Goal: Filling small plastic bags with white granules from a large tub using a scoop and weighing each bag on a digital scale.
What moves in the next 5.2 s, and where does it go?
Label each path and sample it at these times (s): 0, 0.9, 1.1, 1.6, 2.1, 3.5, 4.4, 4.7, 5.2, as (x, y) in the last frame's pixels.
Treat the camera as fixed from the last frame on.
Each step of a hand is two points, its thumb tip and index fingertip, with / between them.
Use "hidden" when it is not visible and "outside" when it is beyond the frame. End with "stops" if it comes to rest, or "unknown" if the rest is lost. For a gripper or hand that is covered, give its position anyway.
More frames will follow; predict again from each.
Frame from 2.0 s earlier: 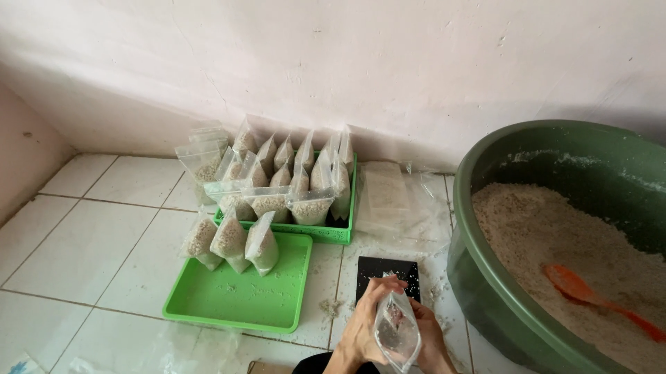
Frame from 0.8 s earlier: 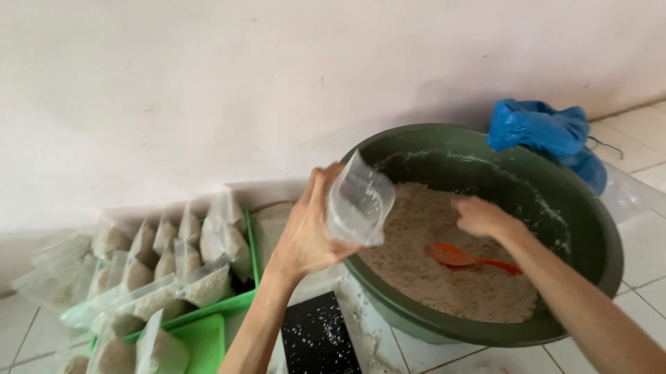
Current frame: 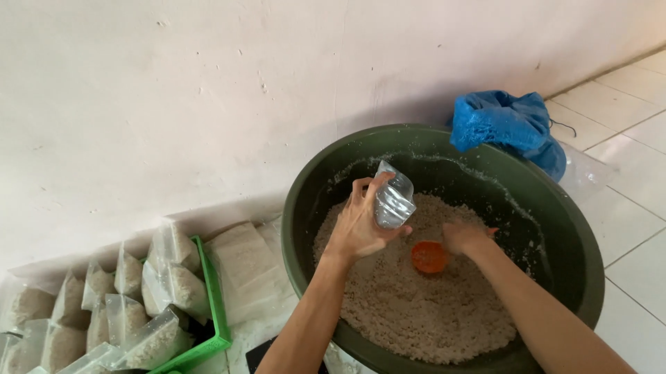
clear plastic zip bag: (391, 206) (387, 215) (388, 215) (402, 214) (404, 215) (396, 205) (372, 198) (374, 198) (398, 209)
orange plastic scoop: (437, 255) (423, 276) (431, 256) (455, 204) (442, 186) (445, 189) (411, 278) (416, 272) (470, 199)
left hand: (411, 233)/(391, 175) (419, 242)/(387, 170) (420, 241)/(390, 176) (414, 238)/(397, 184) (415, 238)/(393, 182) (408, 227)/(383, 171) (398, 205)/(356, 158) (399, 208)/(359, 162) (399, 233)/(380, 182)
right hand: (449, 244)/(451, 237) (430, 268)/(427, 257) (448, 239)/(452, 249) (480, 202)/(478, 214) (454, 189)/(464, 197) (455, 210)/(465, 194) (409, 279)/(422, 274) (424, 263)/(437, 267) (483, 186)/(505, 191)

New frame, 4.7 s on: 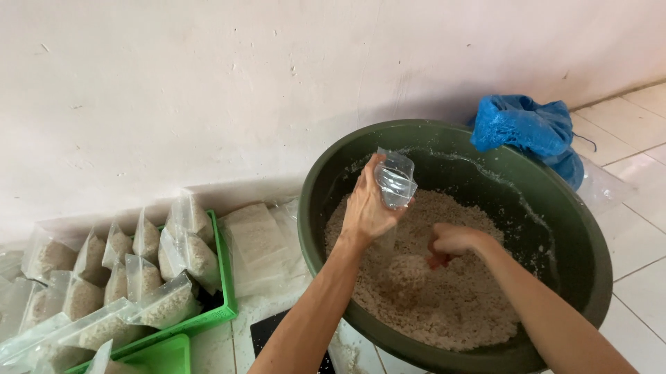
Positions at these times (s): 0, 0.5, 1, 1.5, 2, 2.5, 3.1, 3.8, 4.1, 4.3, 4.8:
clear plastic zip bag: (393, 189) (414, 203) (418, 215) (417, 209) (418, 209) (418, 207) (416, 207) (420, 217) (421, 218) (421, 220) (419, 208)
orange plastic scoop: (428, 265) (489, 198) (448, 191) (473, 195) (473, 215) (471, 238) (467, 275) (473, 190) (465, 190) (453, 192) (470, 215)
left hand: (416, 201)/(382, 152) (413, 227)/(399, 175) (416, 237)/(407, 190) (417, 233)/(406, 189) (417, 233)/(405, 187) (417, 231)/(405, 185) (420, 234)/(406, 186) (412, 242)/(408, 188) (418, 242)/(413, 195) (417, 241)/(413, 194) (415, 232)/(408, 189)
right hand: (434, 259)/(446, 264) (501, 189)/(524, 196) (444, 167)/(453, 175) (482, 161)/(482, 168) (486, 213)/(486, 216) (486, 264)/(490, 267) (481, 272)/(489, 281) (488, 181)/(506, 194) (469, 175)/(492, 184) (451, 162)/(459, 176) (474, 199)/(479, 199)

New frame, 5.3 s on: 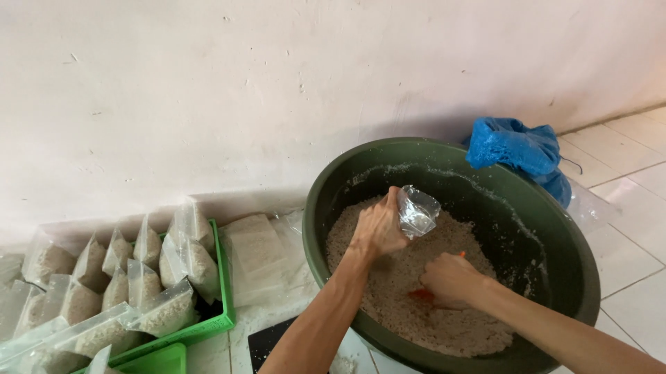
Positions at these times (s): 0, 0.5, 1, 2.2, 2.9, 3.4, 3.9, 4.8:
clear plastic zip bag: (416, 215) (412, 222) (416, 228) (414, 220) (411, 221) (415, 223) (416, 220) (405, 208)
orange plastic scoop: (425, 293) (462, 306) (475, 209) (453, 262) (435, 291) (485, 231) (431, 192) (413, 288)
left hand: (400, 233)/(396, 196) (408, 250)/(397, 192) (408, 255)/(407, 204) (404, 241)/(405, 198) (391, 242)/(414, 186) (405, 250)/(416, 191) (414, 249)/(414, 183) (402, 226)/(396, 170)
right hand: (420, 295)/(445, 290) (477, 306)/(487, 314) (496, 205)/(517, 218) (469, 250)/(467, 252) (459, 289)/(456, 291) (500, 228)/(516, 242) (451, 188)/(452, 191) (425, 287)/(431, 278)

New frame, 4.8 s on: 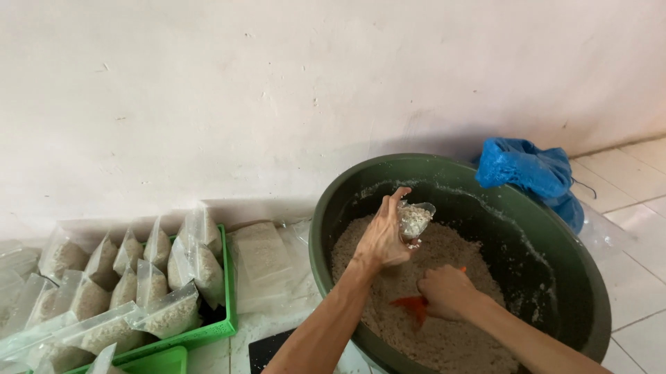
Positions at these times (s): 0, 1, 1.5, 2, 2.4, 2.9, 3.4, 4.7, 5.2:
clear plastic zip bag: (413, 223) (413, 228) (412, 227) (399, 233) (425, 204) (436, 206) (434, 195) (429, 199) (455, 191)
orange plastic scoop: (417, 304) (458, 202) (438, 253) (442, 266) (448, 281) stops
left hand: (409, 241)/(406, 187) (418, 249)/(412, 195) (423, 243)/(412, 188) (410, 233)/(382, 173) (425, 230)/(414, 191) (381, 268)/(384, 231) (421, 250)/(404, 193) (410, 215)/(407, 195) (406, 245)/(411, 212)
right hand: (429, 304)/(435, 295) (473, 204)/(491, 217) (443, 260)/(459, 260) (389, 287)/(387, 242) (398, 250)/(410, 210) (410, 221)/(429, 209) (408, 223)/(416, 209) (403, 246)/(423, 198) (416, 227)/(448, 191)

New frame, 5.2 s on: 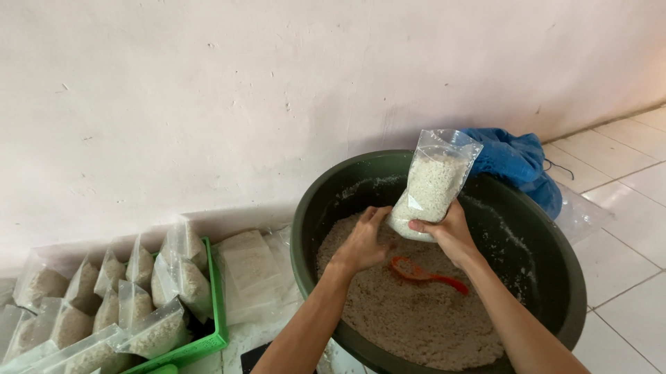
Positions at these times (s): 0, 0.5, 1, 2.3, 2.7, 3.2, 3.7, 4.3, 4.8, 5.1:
clear plastic zip bag: (434, 187) (435, 183) (434, 187) (416, 205) (411, 206) (417, 211) (417, 211) (416, 205) (377, 248) (391, 228)
left hand: (392, 244)/(393, 211) (384, 234)/(388, 209) (379, 223)/(389, 199) (434, 242)/(397, 190) (436, 249)/(397, 186) (435, 245)/(397, 186) (438, 247)/(403, 186) (356, 199)/(358, 192) (355, 194)/(359, 200) (364, 200)/(369, 198)
right hand: (398, 225)/(428, 187) (402, 218)/(427, 187) (413, 218)/(429, 189) (396, 270)/(406, 211) (391, 262)/(402, 205) (403, 274)/(413, 219) (393, 248)/(404, 200) (380, 242)/(403, 201) (361, 280)/(366, 239) (380, 254)/(384, 220)

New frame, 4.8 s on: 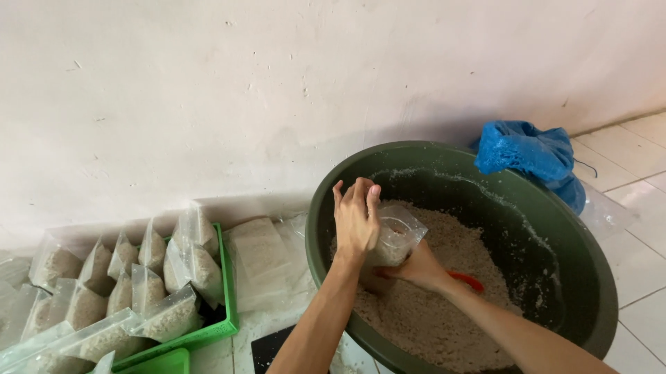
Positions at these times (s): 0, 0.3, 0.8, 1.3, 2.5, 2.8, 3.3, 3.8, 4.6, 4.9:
clear plastic zip bag: (391, 241) (407, 222) (431, 207) (420, 192) (469, 193) (464, 194) (428, 195) (410, 186) (421, 188) (454, 183)
left hand: (374, 185)/(376, 192) (383, 192)/(387, 189) (384, 228)/(388, 212) (359, 227)/(353, 211) (414, 242)/(421, 239) (393, 253)/(389, 204) (424, 241)/(390, 189) (416, 233)/(381, 192) (421, 238)/(391, 193) (429, 244)/(404, 192)
right hand: (374, 273)/(380, 231) (394, 247)/(400, 212) (414, 242)/(426, 192) (381, 221)/(423, 178) (428, 198)/(475, 184) (423, 206)/(464, 189) (408, 231)/(424, 195) (431, 241)/(427, 211) (398, 243)/(429, 185) (402, 221)/(443, 187)

